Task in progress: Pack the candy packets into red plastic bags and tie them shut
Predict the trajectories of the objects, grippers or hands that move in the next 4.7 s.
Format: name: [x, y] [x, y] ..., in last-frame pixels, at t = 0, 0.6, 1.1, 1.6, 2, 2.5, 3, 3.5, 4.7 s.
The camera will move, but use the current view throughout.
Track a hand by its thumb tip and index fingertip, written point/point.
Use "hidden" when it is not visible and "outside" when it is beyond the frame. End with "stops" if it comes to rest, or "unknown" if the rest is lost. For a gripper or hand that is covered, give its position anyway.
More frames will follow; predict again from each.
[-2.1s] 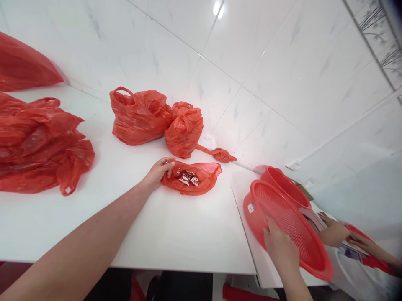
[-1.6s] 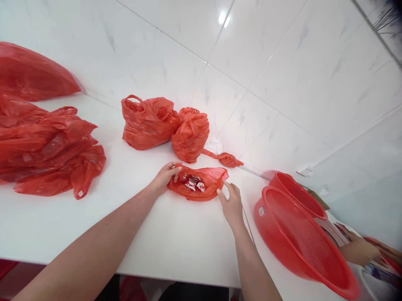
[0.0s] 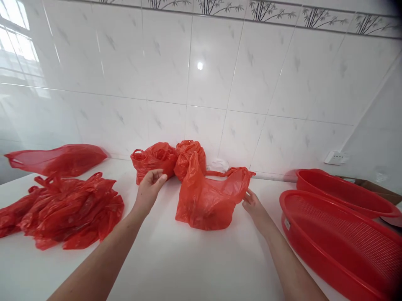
red plastic bag with candy: [207, 199] [207, 208] [204, 216] [197, 212] [199, 219] [202, 222] stops
left hand: [167, 176]/[164, 171] [190, 188]/[190, 186] [189, 197]/[191, 198] [185, 192]/[190, 192] [191, 197]/[192, 197] [198, 201]/[196, 189] [188, 194]/[192, 200] [188, 194]/[191, 199] [196, 200]/[199, 203]
right hand: [243, 200]/[245, 187] [226, 194]/[222, 190] [217, 193]/[209, 200] [218, 185]/[210, 202] [200, 199]/[195, 191] [203, 194]/[204, 203] [211, 191]/[202, 200] [202, 205]/[202, 194] [206, 202]/[203, 198]

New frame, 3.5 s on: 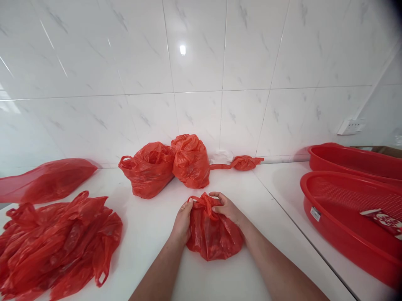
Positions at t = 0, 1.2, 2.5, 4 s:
red plastic bag with candy: [214, 231] [215, 232] [216, 210] [61, 226]
left hand: [193, 200]/[198, 205] [205, 206]/[209, 208] [186, 199]/[185, 202] [62, 224]/[57, 226]
right hand: [212, 210]/[210, 195] [216, 204]/[212, 199] [242, 187]/[242, 185] [222, 199]/[218, 196]

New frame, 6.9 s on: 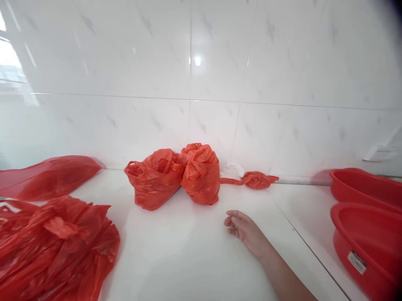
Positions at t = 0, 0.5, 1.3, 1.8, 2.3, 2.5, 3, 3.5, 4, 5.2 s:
round red bag stuffed with bags: [201, 174] [201, 174] [201, 174] [207, 173] [221, 184] [223, 188] [222, 181] [221, 180] [216, 177] [218, 183]
thin red plastic bag: hidden hidden hidden hidden hidden hidden hidden [242, 185] [251, 189] [237, 242]
right hand: [235, 218]/[231, 216] [225, 230]/[222, 228] [228, 225]/[224, 224] [233, 217]/[229, 215] [249, 208]/[266, 197] [245, 210]/[254, 195] [240, 215]/[237, 215] [238, 197]/[250, 182] [261, 190]/[254, 189] [261, 234]/[258, 229]

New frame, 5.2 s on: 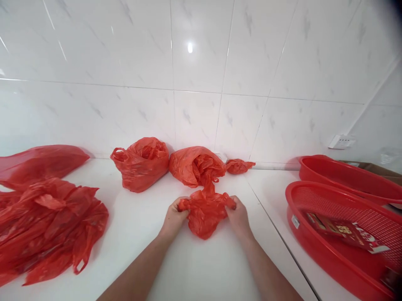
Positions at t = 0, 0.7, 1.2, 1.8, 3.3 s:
thin red plastic bag: [206, 212] [208, 206] [222, 217] [228, 202] [213, 207]
left hand: [191, 209]/[189, 200] [181, 204]/[180, 205] [234, 283]/[233, 262] [210, 228]/[212, 213] [194, 214]/[195, 215]
right hand: [226, 205]/[225, 202] [242, 193]/[238, 202] [232, 198]/[236, 202] [240, 196]/[240, 194] [221, 206]/[220, 203]

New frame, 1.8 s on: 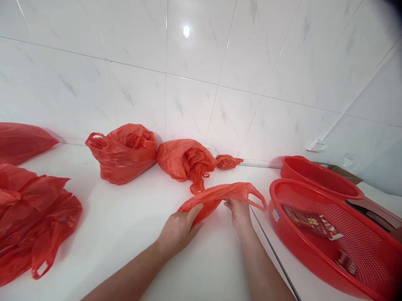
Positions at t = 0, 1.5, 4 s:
thin red plastic bag: [217, 197] [202, 202] [191, 225]
left hand: [198, 223]/[200, 208] [181, 209]/[182, 211] unknown
right hand: [229, 192]/[229, 189] [209, 201]/[209, 198] [208, 211]/[202, 206]

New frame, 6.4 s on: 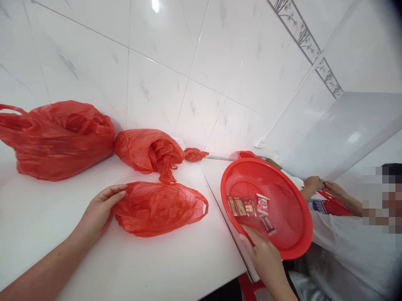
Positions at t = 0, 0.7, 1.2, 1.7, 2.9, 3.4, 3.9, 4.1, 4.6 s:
red plastic colander basket: [266, 209] [251, 211] stops
red packet with gold characters: [247, 207] hidden hidden [237, 183] [151, 212] stops
small dark red candy packet: [268, 224] hidden hidden hidden hidden hidden hidden [207, 180] [158, 228]
right hand: [243, 234]/[240, 226] [255, 211]/[253, 207] unknown

